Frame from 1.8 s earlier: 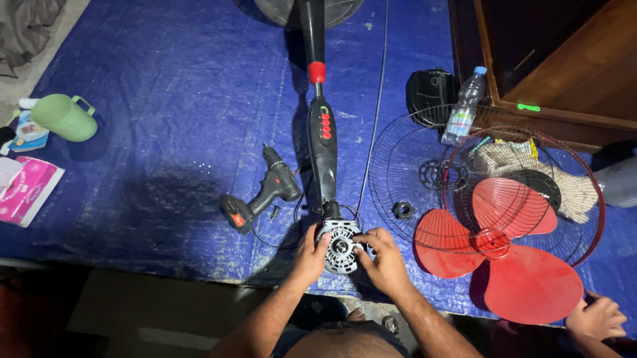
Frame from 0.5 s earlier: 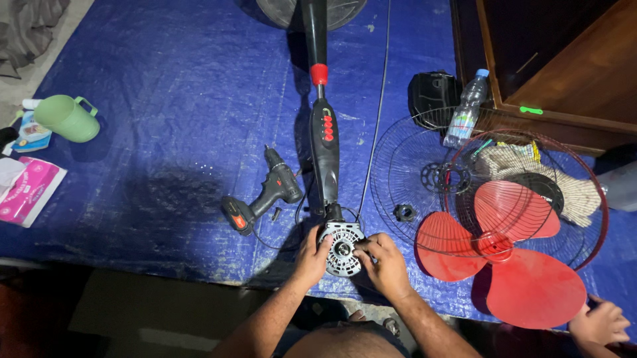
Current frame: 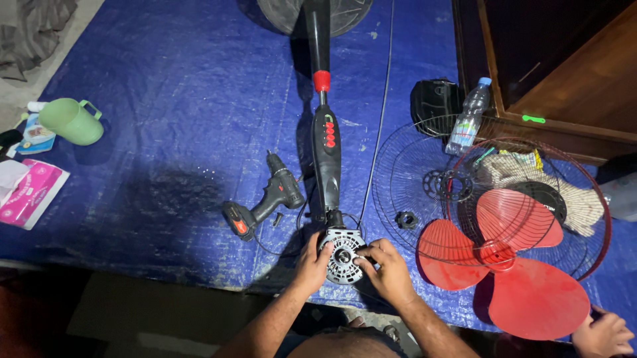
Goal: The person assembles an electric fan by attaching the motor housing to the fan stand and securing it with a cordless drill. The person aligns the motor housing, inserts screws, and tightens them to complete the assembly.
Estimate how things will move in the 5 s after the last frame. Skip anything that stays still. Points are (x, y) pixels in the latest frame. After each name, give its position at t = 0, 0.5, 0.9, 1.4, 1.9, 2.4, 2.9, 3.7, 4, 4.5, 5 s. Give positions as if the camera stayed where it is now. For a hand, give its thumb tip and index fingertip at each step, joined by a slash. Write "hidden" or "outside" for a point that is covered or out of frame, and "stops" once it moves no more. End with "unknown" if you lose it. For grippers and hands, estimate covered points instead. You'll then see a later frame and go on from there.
black and red cordless drill: (274, 196) (274, 196) (271, 191) (269, 190) (300, 169) (405, 219) (426, 249) (419, 253) (411, 255) (409, 261) (409, 263)
black fan stand with motor housing: (327, 157) (327, 154) (329, 152) (325, 151) (327, 142) (330, 150) (331, 150) (330, 147) (328, 146) (334, 146) (329, 141)
left hand: (330, 244)/(324, 232) (333, 246)/(325, 233) (336, 248)/(324, 234) (338, 244)/(322, 234) (336, 244)/(322, 224) (338, 244)/(326, 226) (337, 239)/(327, 222) (338, 236)/(329, 218) (326, 203)/(339, 212) (340, 207)/(343, 210) (324, 189)/(340, 205)
right hand: (357, 263)/(361, 254) (329, 207)/(325, 198) (265, 229)/(251, 194) (253, 204)/(263, 197) (301, 191)/(311, 167) (396, 228)/(396, 224) (412, 263)/(418, 260) (426, 279)/(419, 261) (422, 281)/(417, 268) (427, 287)/(423, 276) (424, 289)/(419, 275)

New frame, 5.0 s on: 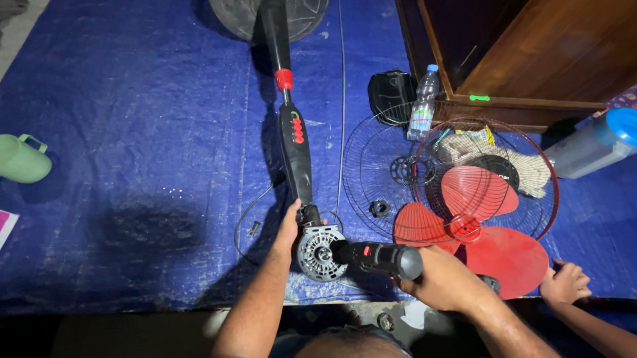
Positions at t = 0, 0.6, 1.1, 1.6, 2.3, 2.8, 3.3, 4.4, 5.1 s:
black and red cordless drill: (388, 261) (385, 255) (382, 253) (380, 261) (375, 261) (385, 253) (417, 251) (348, 245) (354, 252)
left hand: (298, 198)/(316, 212) (295, 200)/(318, 213) (293, 201)/(317, 213) (291, 200)/(313, 213) (291, 201)/(309, 212) (290, 200)/(308, 209) (290, 200)/(306, 208) (283, 198)/(301, 209) (283, 199)/(299, 206)
right hand: (406, 283)/(399, 270) (410, 277)/(406, 268) (407, 273)/(399, 264) (405, 282)/(403, 269) (402, 282)/(404, 269) (406, 275)/(397, 266) (418, 277)/(417, 267) (354, 266)/(358, 235) (367, 241)/(368, 239)

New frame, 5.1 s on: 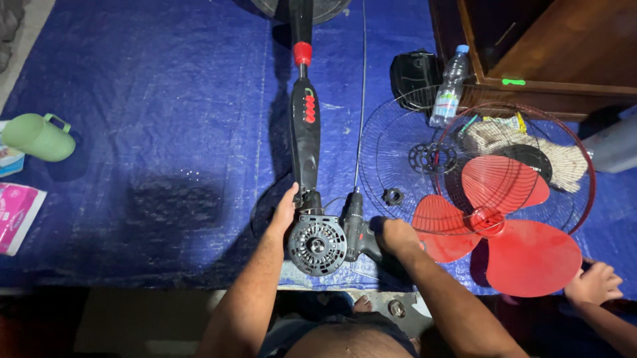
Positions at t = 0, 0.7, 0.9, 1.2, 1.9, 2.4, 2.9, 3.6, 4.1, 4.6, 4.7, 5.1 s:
right hand: (380, 232)/(382, 229) (379, 238)/(372, 230) (380, 240)/(376, 233) (386, 229)/(389, 227) (318, 281)/(343, 220) (323, 281)/(349, 219) (322, 282)/(350, 219) (320, 282)/(350, 222) (325, 283)/(358, 226) (383, 240)/(378, 239) (378, 235)/(374, 228) (341, 235)/(340, 224)

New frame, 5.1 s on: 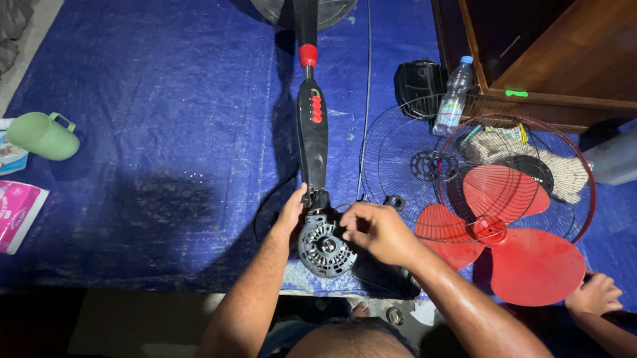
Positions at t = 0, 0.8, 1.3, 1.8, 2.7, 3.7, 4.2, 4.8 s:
black and red cordless drill: (386, 272) (386, 272) (386, 272) (386, 272) (367, 240) (381, 216) (372, 219) (374, 220)
right hand: (346, 237)/(345, 227) (330, 235)/(324, 227) (333, 234)/(321, 226) (326, 220)/(323, 207) (379, 264)/(384, 234) (410, 240)/(390, 222) (401, 242)/(389, 228) (404, 243)/(385, 228)

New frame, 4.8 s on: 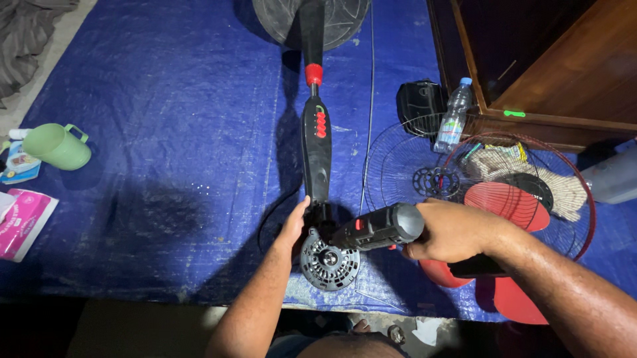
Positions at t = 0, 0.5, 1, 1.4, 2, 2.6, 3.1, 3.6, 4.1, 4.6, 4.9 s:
black and red cordless drill: (386, 228) (365, 229) (363, 227) (360, 228) (358, 228) (391, 229) (404, 244) (399, 246) (398, 246) (391, 272) (358, 267)
right hand: (409, 255)/(391, 240) (398, 253)/(385, 240) (396, 251)/(388, 239) (393, 251)/(390, 240) (389, 252)/(389, 241) (417, 257)/(410, 241) (428, 271)/(416, 257) (424, 272)/(418, 263) (423, 273)/(417, 263) (410, 296)/(399, 253) (377, 282)/(370, 253)

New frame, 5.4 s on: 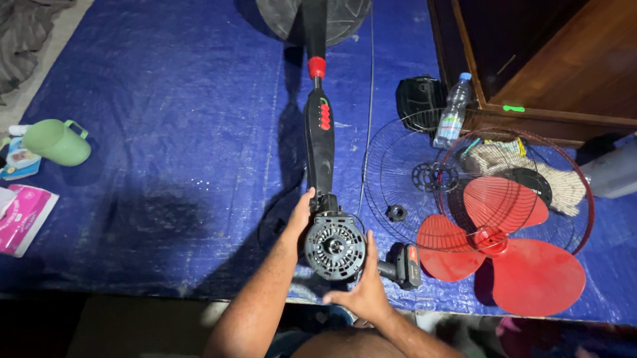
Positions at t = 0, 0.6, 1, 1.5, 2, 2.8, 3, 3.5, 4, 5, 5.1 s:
black and red cordless drill: (394, 268) (394, 268) (394, 268) (394, 268) (381, 268) (434, 236) (445, 239) (414, 240) (409, 238) (396, 236) (396, 235)
right hand: (323, 300)/(374, 233) (326, 286)/(358, 224) (322, 286)/(361, 227) (324, 287)/(360, 227) (363, 294)/(373, 246) (451, 264)/(438, 244) (466, 271)/(449, 251) (436, 266)/(424, 247) (432, 266)/(430, 251) (424, 259)/(410, 243) (424, 257)/(415, 243)

